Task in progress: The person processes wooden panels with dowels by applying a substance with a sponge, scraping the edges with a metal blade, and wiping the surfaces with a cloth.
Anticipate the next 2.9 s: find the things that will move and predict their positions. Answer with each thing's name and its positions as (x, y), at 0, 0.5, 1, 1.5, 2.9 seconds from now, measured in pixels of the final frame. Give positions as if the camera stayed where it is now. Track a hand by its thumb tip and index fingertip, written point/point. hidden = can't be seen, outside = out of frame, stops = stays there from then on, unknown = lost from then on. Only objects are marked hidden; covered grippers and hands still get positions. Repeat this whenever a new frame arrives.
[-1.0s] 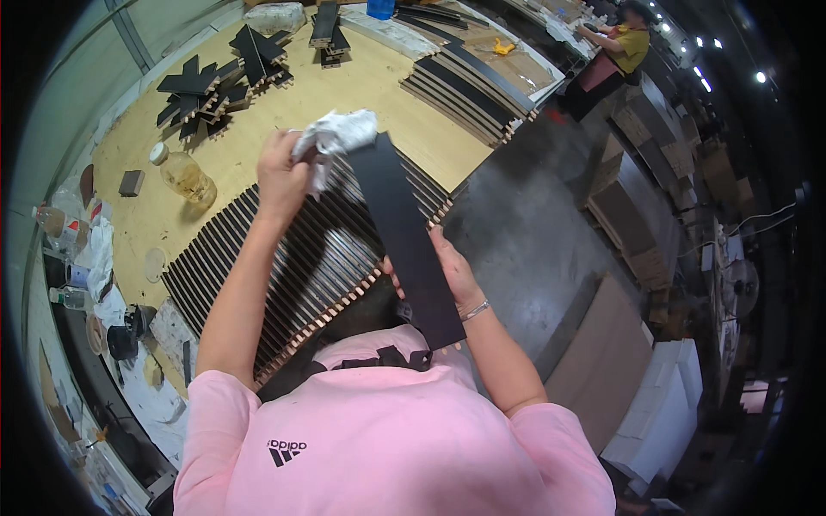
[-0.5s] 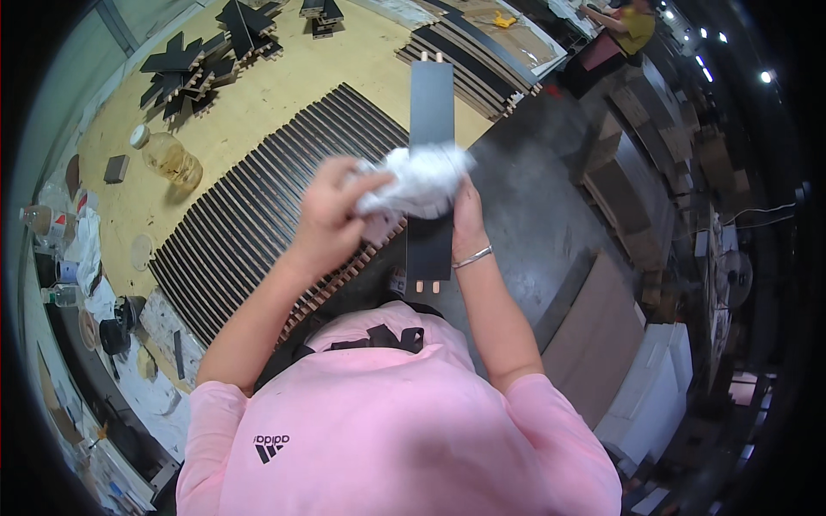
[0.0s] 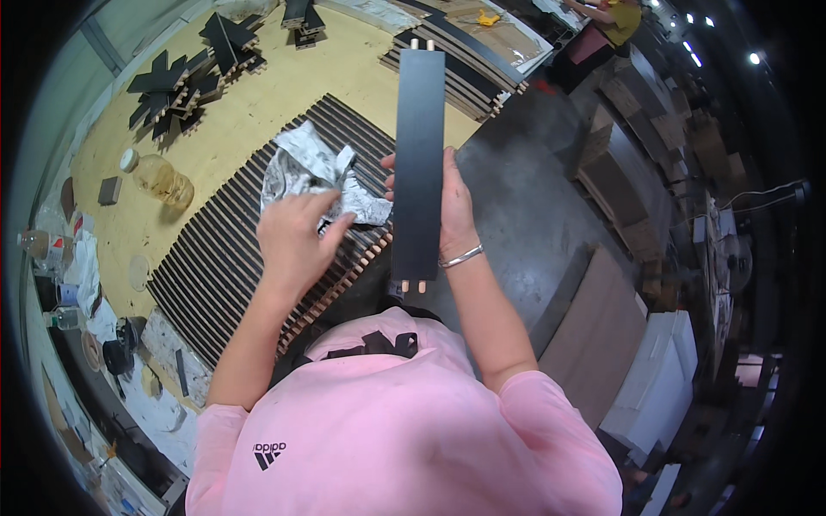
black wooden panel with dowels: (419, 165) (328, 156) (334, 150) (343, 150) (323, 152)
stained white cloth: (316, 174) (300, 186) stops
left hand: (344, 220)/(332, 191) (335, 202)/(352, 203) (340, 219)/(346, 218) (348, 222)/(354, 223) (329, 207)/(341, 206)
right hand: (455, 144)/(397, 154) (378, 191)/(348, 184) (366, 252)/(351, 220) (371, 259)/(357, 224) (352, 272)/(339, 214)

